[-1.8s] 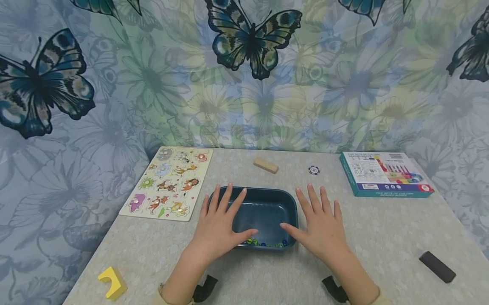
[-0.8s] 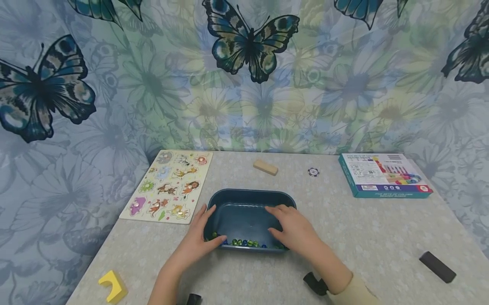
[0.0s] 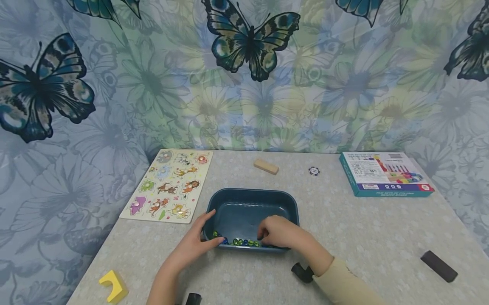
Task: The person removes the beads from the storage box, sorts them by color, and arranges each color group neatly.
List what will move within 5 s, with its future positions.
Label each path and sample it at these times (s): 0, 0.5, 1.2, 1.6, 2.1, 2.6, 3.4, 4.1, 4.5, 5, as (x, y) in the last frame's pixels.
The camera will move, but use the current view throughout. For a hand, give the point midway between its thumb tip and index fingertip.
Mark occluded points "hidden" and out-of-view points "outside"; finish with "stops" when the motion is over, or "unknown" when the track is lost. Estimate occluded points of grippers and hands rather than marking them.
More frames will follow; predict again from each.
green glass marble: (258, 244) (255, 243) (266, 228) (298, 203) (309, 207) stops
right hand: (253, 241) (250, 246) (261, 229) (292, 206) (304, 206) (302, 208) (304, 201) (260, 219) (244, 235) (238, 243)

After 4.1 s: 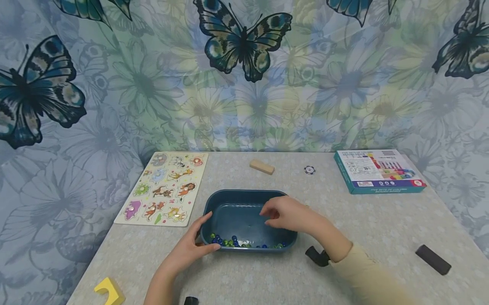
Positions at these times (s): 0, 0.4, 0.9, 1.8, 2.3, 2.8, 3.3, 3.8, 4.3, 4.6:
green glass marble: (244, 245) (244, 245) (242, 245) (247, 233) (295, 201) (316, 210) stops
right hand: (257, 220) (242, 236) (236, 244) (242, 235) (288, 204) (310, 210) (308, 209) (306, 209) (304, 202) (283, 204)

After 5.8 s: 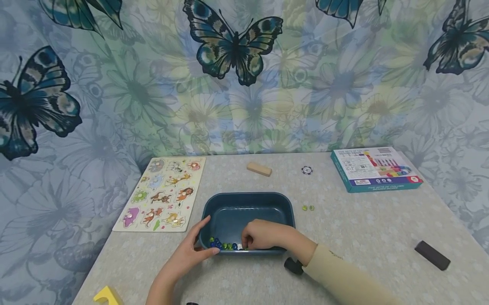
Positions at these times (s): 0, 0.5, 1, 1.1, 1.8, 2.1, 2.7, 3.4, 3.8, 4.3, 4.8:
green glass marble: (245, 247) (258, 230) (302, 204) (312, 205) (319, 208) stops
right hand: (240, 248) (251, 232) (295, 208) (305, 206) (313, 209) (312, 209) (297, 204) (249, 234) (239, 245) stops

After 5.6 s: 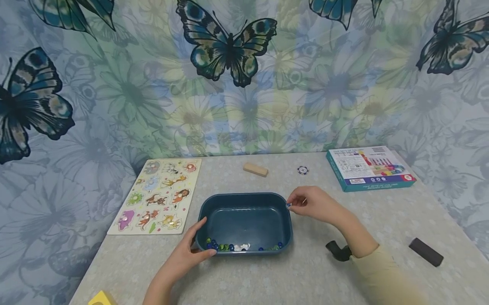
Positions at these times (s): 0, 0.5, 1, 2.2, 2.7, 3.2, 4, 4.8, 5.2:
blue glass marble: (289, 205) (305, 216) stops
blue glass marble: hidden (237, 249) (237, 249) (237, 249) (236, 247) (245, 238) (310, 215) stops
right hand: (282, 209) (300, 217) (297, 217) (235, 243) (231, 250) (239, 239) (304, 216) (303, 218) (297, 207)

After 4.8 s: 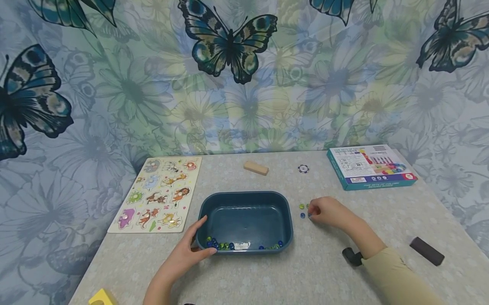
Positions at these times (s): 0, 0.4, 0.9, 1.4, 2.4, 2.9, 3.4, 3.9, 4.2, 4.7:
blue glass marble: (231, 246) (231, 246) (231, 246) (231, 246) (231, 246) (268, 214) (316, 214) stops
right hand: (304, 216) (298, 206) (250, 231) (232, 248) (226, 247) (262, 216) (309, 213) (310, 217) (310, 216) (293, 201)

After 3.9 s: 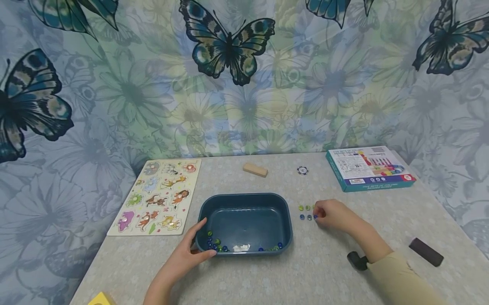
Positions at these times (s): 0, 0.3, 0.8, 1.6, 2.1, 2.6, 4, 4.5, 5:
green glass marble: hidden hidden hidden hidden hidden (226, 249) (324, 206) stops
right hand: (309, 219) (309, 217) (292, 203) (230, 241) (222, 248) (221, 251) (316, 205) stops

